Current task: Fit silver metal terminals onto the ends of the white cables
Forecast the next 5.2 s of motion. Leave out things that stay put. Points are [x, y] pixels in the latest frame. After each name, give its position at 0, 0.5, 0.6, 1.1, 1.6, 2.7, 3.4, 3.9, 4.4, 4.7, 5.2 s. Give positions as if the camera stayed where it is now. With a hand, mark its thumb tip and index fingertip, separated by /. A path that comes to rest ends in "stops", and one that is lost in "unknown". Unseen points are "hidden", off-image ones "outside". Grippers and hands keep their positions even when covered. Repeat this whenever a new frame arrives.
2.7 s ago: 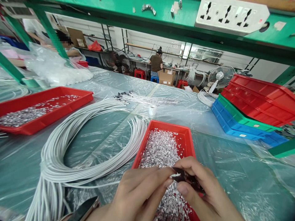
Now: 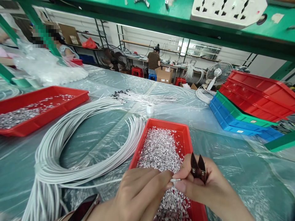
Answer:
dark metal thread snips: [199, 171] [196, 171] [195, 170] [200, 174] [201, 174] [198, 173] [205, 150] [213, 151] [207, 158] [213, 164] [205, 164]
white cable: [102, 184] [103, 182] [102, 183] [103, 187] [107, 185] [104, 190] [95, 192] [75, 218] outside hidden hidden
left hand: [167, 182]/[175, 179] [167, 182]/[174, 179] [166, 183]/[175, 181] [164, 178]/[170, 189] [160, 181]/[165, 181] [169, 168]/[165, 194] [167, 184]/[175, 181] unknown
right hand: [169, 193]/[178, 184] [173, 199]/[180, 185] [174, 198]/[181, 184] [175, 176]/[173, 179] [176, 177]/[176, 183] [175, 177]/[177, 181] [184, 146]/[187, 149] [195, 145]/[198, 157] [188, 155]/[194, 169] [195, 158]/[198, 175] [187, 154]/[192, 175]

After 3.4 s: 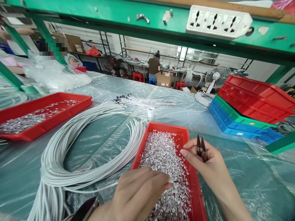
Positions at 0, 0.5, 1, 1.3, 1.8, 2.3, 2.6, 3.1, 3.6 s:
dark metal thread snips: [201, 150] [209, 152] [203, 159] [208, 163] [201, 163] [195, 163] [188, 168] [179, 173] [172, 176]
white cable: [100, 189] [81, 216] outside hidden hidden hidden hidden hidden hidden
white cable: hidden hidden hidden hidden hidden [117, 173] [79, 208] [82, 206] [78, 205]
right hand: [182, 148]/[185, 150] [192, 146]/[196, 158] [186, 155]/[191, 170] [191, 157]/[195, 174] [184, 155]/[189, 174] [179, 155]/[189, 172] [171, 163]/[175, 175] [175, 176]/[170, 182] [170, 182]/[161, 187]

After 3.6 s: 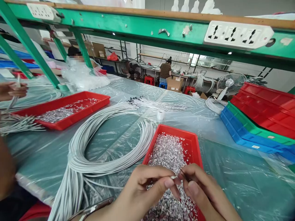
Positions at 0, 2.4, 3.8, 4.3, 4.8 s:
dark metal thread snips: [185, 177] [202, 195] [201, 184] [199, 181] [201, 182]
white cable: [108, 187] [121, 175] [136, 162] [137, 162] [121, 179]
left hand: [173, 178]/[183, 192] [161, 199]/[174, 176] [169, 182]/[180, 184] [169, 181]/[179, 184] [170, 166]/[173, 187]
right hand: [184, 182]/[174, 186] [188, 187]/[179, 184] [182, 181]/[190, 195] [178, 183]/[185, 189] [178, 178]/[180, 179]

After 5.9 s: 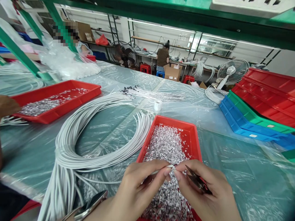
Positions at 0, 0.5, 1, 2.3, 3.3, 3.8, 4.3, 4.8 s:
dark metal thread snips: [198, 180] [200, 187] [213, 180] [216, 167] [221, 166] [211, 166] [206, 183] [193, 176]
white cable: [105, 182] [107, 176] [102, 187] hidden hidden hidden hidden hidden
white cable: hidden hidden hidden hidden hidden [87, 194] [80, 208] [89, 205]
left hand: [167, 169]/[173, 174] [164, 173]/[169, 170] [159, 163]/[167, 166] [111, 168]/[110, 166] [152, 130]/[150, 127] [155, 148]/[159, 139] [173, 165]/[178, 178] [177, 178]/[178, 198]
right hand: [178, 172]/[175, 179] [179, 176]/[176, 184] [188, 169]/[186, 178] [201, 163]/[201, 169] [210, 166]/[206, 172] [194, 159]/[194, 163] [187, 180]/[184, 178] [191, 178]/[177, 177]

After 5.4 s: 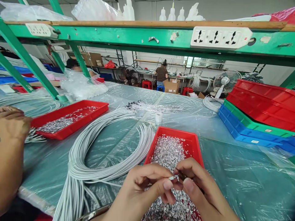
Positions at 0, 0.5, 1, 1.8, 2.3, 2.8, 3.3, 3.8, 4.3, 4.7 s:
dark metal thread snips: [184, 177] [184, 177] [177, 175] [174, 177] [172, 171] [197, 181] [198, 177] [199, 178] [199, 173] [199, 173]
white cable: [108, 183] [106, 181] [106, 180] [115, 179] [106, 180] [113, 179] [116, 177] [116, 179] [118, 178] [122, 180]
left hand: [173, 179]/[177, 185] [171, 177]/[177, 177] [169, 175]/[172, 176] [159, 199]/[170, 175] [153, 184]/[161, 179] [160, 193]/[173, 180] [159, 194]/[175, 178] [160, 186]/[173, 176] unknown
right hand: [179, 178]/[172, 179] [178, 180]/[170, 178] [174, 175]/[165, 169] [173, 177]/[163, 168] [172, 168]/[164, 163] [170, 183]/[175, 185] [170, 186]/[182, 186] [176, 182]/[179, 186] [175, 180]/[182, 183] [171, 181]/[184, 185]

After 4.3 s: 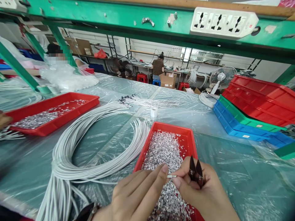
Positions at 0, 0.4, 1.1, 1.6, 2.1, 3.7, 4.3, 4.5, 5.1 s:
dark metal thread snips: [196, 173] [196, 172] [196, 173] [195, 173] [191, 167] hidden [207, 153] [207, 154] [193, 166]
white cable: [104, 182] [107, 185] [112, 180] [113, 183] [111, 182] hidden hidden hidden hidden
white cable: hidden hidden hidden hidden hidden hidden hidden [138, 152] [103, 188]
right hand: [170, 180]/[178, 184] [166, 182]/[179, 185] [176, 178]/[180, 184] [175, 181]/[182, 184] [174, 168]/[176, 174] unknown

